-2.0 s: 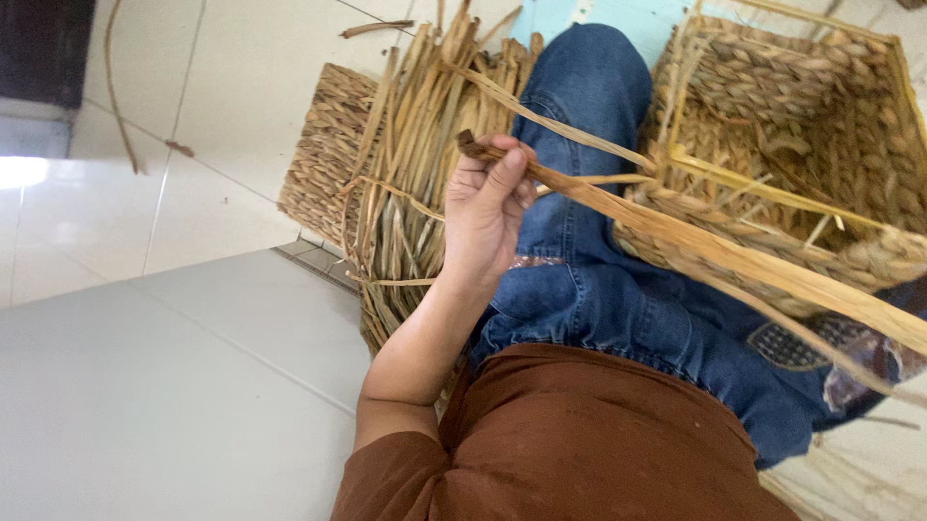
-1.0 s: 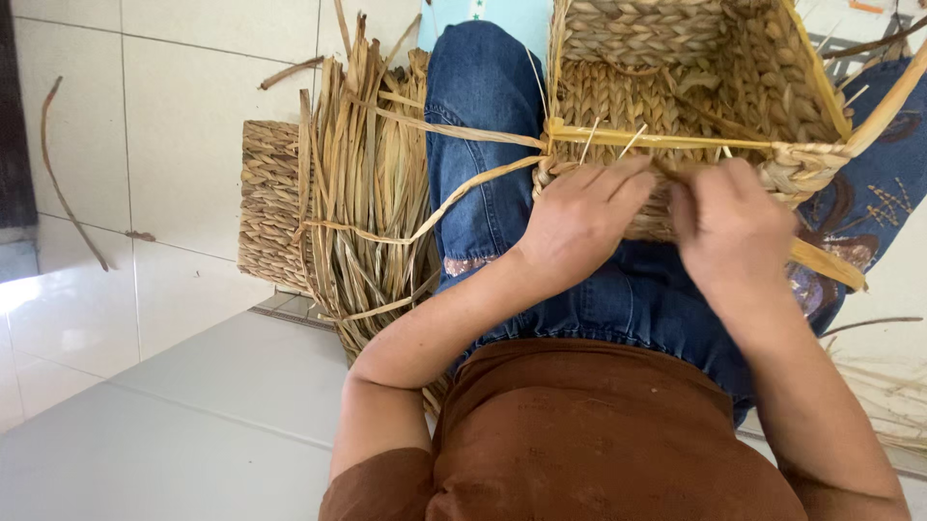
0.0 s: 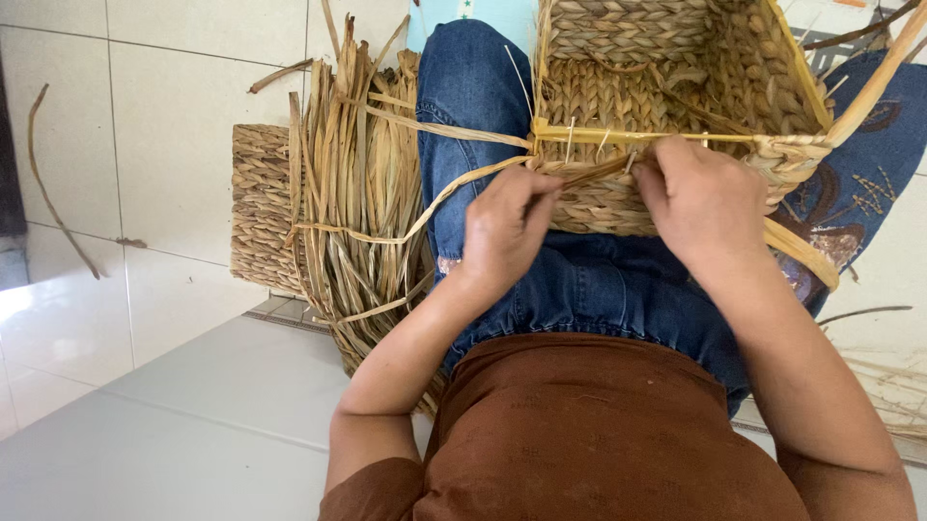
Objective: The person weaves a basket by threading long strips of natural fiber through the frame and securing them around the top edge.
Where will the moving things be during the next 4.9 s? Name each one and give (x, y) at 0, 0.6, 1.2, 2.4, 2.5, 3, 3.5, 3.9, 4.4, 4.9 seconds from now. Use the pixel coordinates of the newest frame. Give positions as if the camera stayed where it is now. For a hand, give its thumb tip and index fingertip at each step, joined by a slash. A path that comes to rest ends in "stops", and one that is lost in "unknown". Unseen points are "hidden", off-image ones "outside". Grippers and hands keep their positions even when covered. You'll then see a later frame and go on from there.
woven basket with yellow frame: (678, 104) (676, 106) (677, 105) (675, 99) (675, 100) (675, 98) (676, 96) (673, 97) (681, 111) (695, 118)
long tan fiber strip: (775, 234) (788, 258) (638, 227) (609, 191) (609, 191) (542, 322) (444, 213) (438, 217) (439, 215) (437, 199)
left hand: (556, 189)/(554, 181) (499, 183)/(494, 176) (568, 266)/(576, 257) (616, 221)/(633, 206) (615, 220)/(637, 205) (473, 160)/(488, 159) (492, 221)/(496, 210) (559, 187)/(558, 155) (558, 206)/(550, 187) (562, 180)/(555, 169)
right hand: (638, 166)/(662, 165) (642, 187)/(640, 162) (614, 199)/(611, 180) (608, 173)/(614, 161) (610, 175)/(616, 163) (602, 165)/(621, 158) (604, 166)/(623, 157) (606, 176)/(598, 159) (621, 162)/(617, 154) (625, 170)/(641, 165)

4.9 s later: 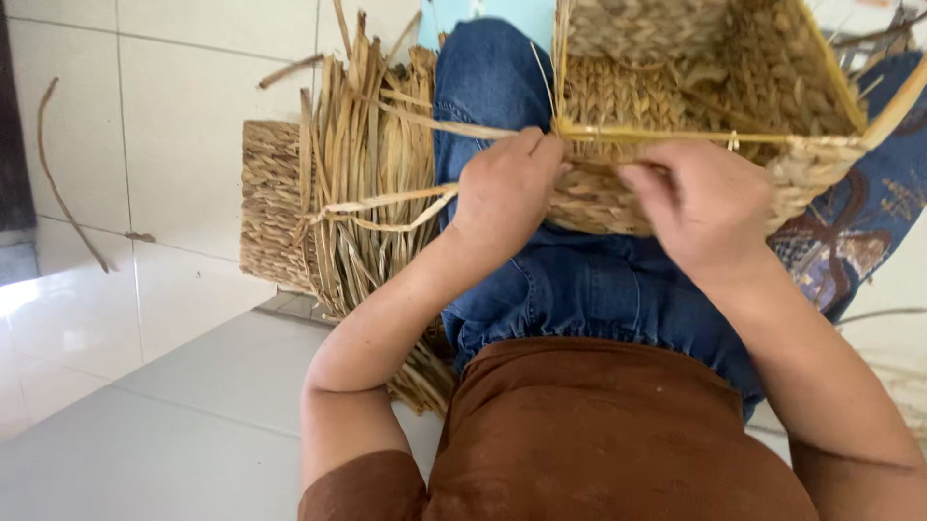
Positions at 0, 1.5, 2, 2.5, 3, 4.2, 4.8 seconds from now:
woven basket with yellow frame: (698, 104) (694, 98) (703, 96) (707, 103) (704, 100) (690, 88) (678, 96)
long tan fiber strip: (435, 192) (420, 178) (433, 169) (502, 192) (490, 176) (454, 99) (426, 133)
left hand: (563, 171)/(555, 160) (537, 162)/(536, 158) (532, 183)/(529, 175) (570, 159)/(568, 135) (550, 135)/(554, 125) (364, 107)/(374, 102) (512, 170)/(504, 157)
right hand: (627, 160)/(643, 154) (593, 146)/(590, 137) (567, 154)/(571, 139) (592, 179)/(596, 141) (563, 149)/(561, 137) (744, 152)/(712, 153) (571, 165)/(554, 146)

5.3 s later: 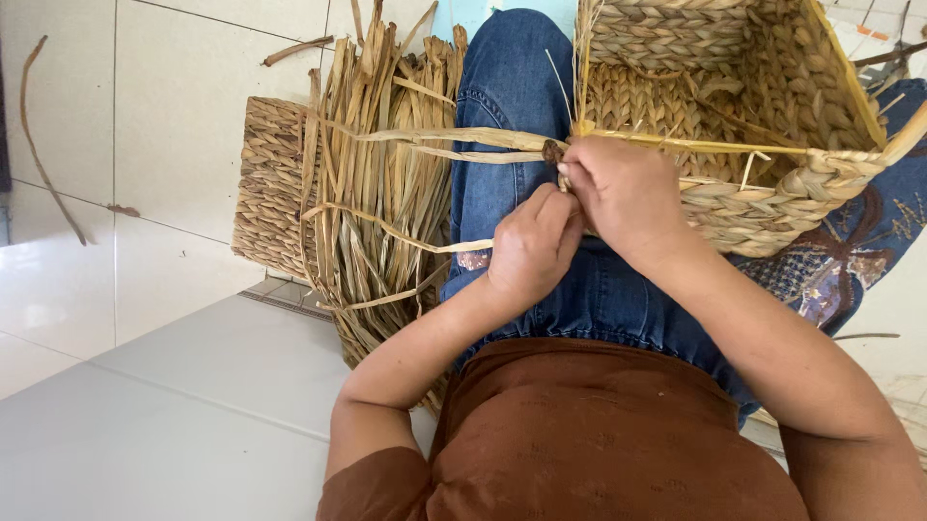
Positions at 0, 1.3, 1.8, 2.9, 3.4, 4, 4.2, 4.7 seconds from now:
woven basket with yellow frame: (717, 119) (715, 120) (729, 117) (699, 182) (662, 134) (648, 129) (639, 133) (637, 124)
long tan fiber strip: (463, 136) (431, 167) (432, 157) (659, 240) (624, 210) (603, 230) (596, 250) (595, 247)
left hand: (576, 211)/(568, 210) (555, 157)/(554, 137) (558, 158)/(540, 146) (494, 19)/(504, 52) (529, 119)/(500, 94) (802, 173)/(835, 125) (742, 208)/(739, 190) (804, 162)/(791, 151)
right hand: (566, 168)/(574, 164) (608, 171)/(586, 128) (571, 159)/(579, 148) (856, 288)/(885, 267) (815, 171)/(820, 165) (811, 177)/(816, 159) (809, 174)/(811, 156) (801, 178)/(801, 158)

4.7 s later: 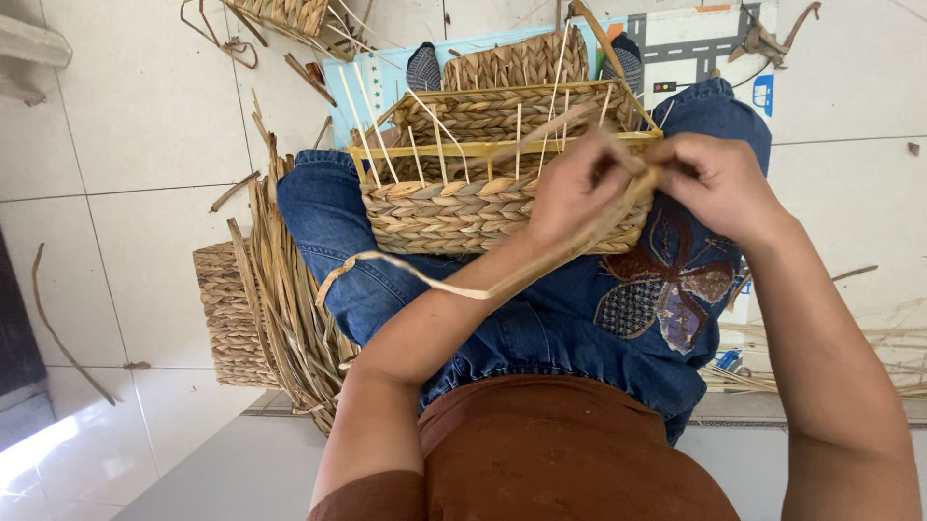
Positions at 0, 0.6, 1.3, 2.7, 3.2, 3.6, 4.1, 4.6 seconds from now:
woven basket with yellow frame: (504, 171) (506, 175) (516, 174) (518, 170) (516, 166) (516, 169) (517, 173) (528, 172)
long tan fiber strip: (492, 291) (539, 279) (622, 222) (601, 194) (522, 307) (533, 260) (471, 289) (485, 182)
left hand: (637, 170)/(628, 162) (605, 178)/(600, 126) (603, 220)/(597, 192) (576, 212)/(580, 204) (602, 192)/(611, 193) (560, 186)/(565, 170) (551, 162)/(548, 156) (447, 219)/(458, 190)
right hand: (654, 177)/(647, 161) (630, 170)/(628, 162) (641, 145)/(641, 151) (624, 165)/(633, 159) (609, 172)/(611, 163) (613, 152)/(610, 145) (610, 158)/(615, 152) (584, 180)/(592, 170)

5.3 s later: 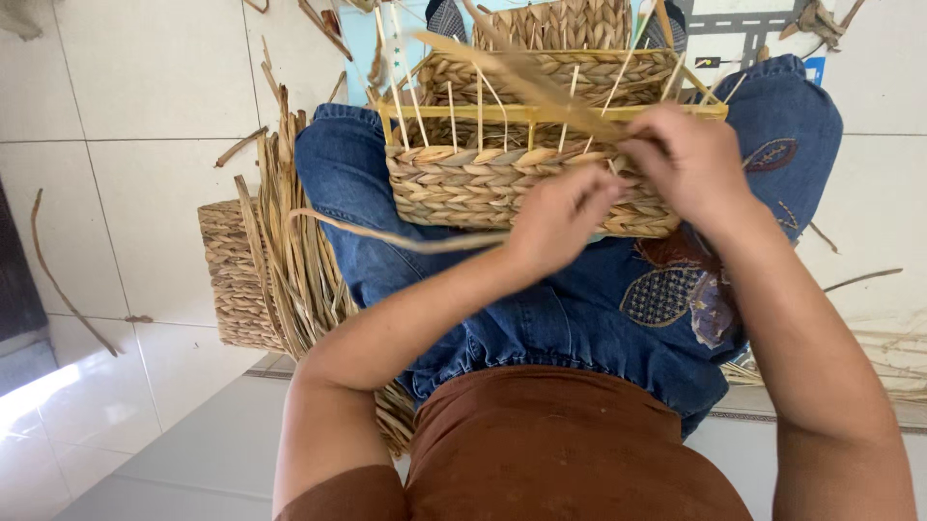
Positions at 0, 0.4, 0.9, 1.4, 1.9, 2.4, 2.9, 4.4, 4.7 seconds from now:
long tan fiber strip: (521, 80) (445, 133) (441, 137) (445, 130) (589, 172) (561, 240) (440, 155) (487, 188) (469, 226)
left hand: (611, 175)/(607, 179) (567, 146)/(569, 138) (563, 133)/(563, 120) (565, 164)/(561, 120) (560, 205)/(559, 192) (602, 137)/(623, 89) (570, 165)/(573, 125) (583, 148)/(596, 112) (581, 183)/(594, 173)
right hand: (623, 146)/(633, 133) (616, 129)/(616, 124) (623, 133)/(636, 125) (599, 146)/(611, 139) (610, 141)/(617, 137) (613, 159)/(621, 149) (598, 151)/(594, 136) (596, 158)/(600, 143) (570, 140)/(581, 133)

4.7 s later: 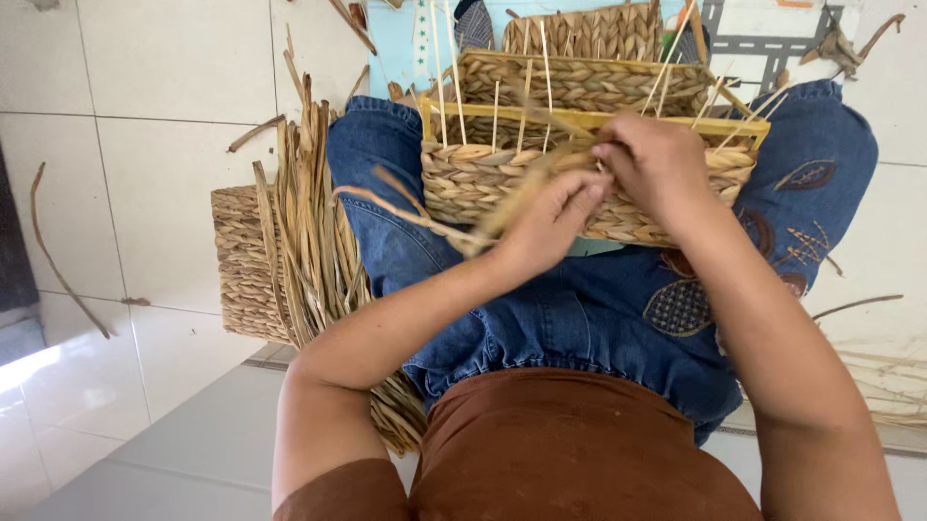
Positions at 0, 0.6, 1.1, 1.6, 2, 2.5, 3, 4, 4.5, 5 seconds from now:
long tan fiber strip: (492, 224) (441, 217) (412, 213) (468, 68) (466, 91) (587, 76) (643, 65) (567, 154) (693, 88) (542, 143)
left hand: (606, 190)/(618, 182) (570, 195)/(548, 169) (546, 154)/(536, 143) (351, 132)/(339, 122) (533, 204)/(542, 183) (576, 137)/(574, 117) (578, 139)/(579, 130) (562, 137)/(546, 128) (548, 166)/(540, 162) (511, 145)/(508, 146)
right hand: (597, 148)/(609, 142) (605, 144)/(603, 135) (577, 165)/(594, 146) (572, 146)/(584, 146) (576, 140)/(592, 142) (584, 144)/(579, 127) (597, 149)/(595, 130) (599, 123)/(606, 122) (556, 130)/(571, 128) (497, 195)/(498, 193)

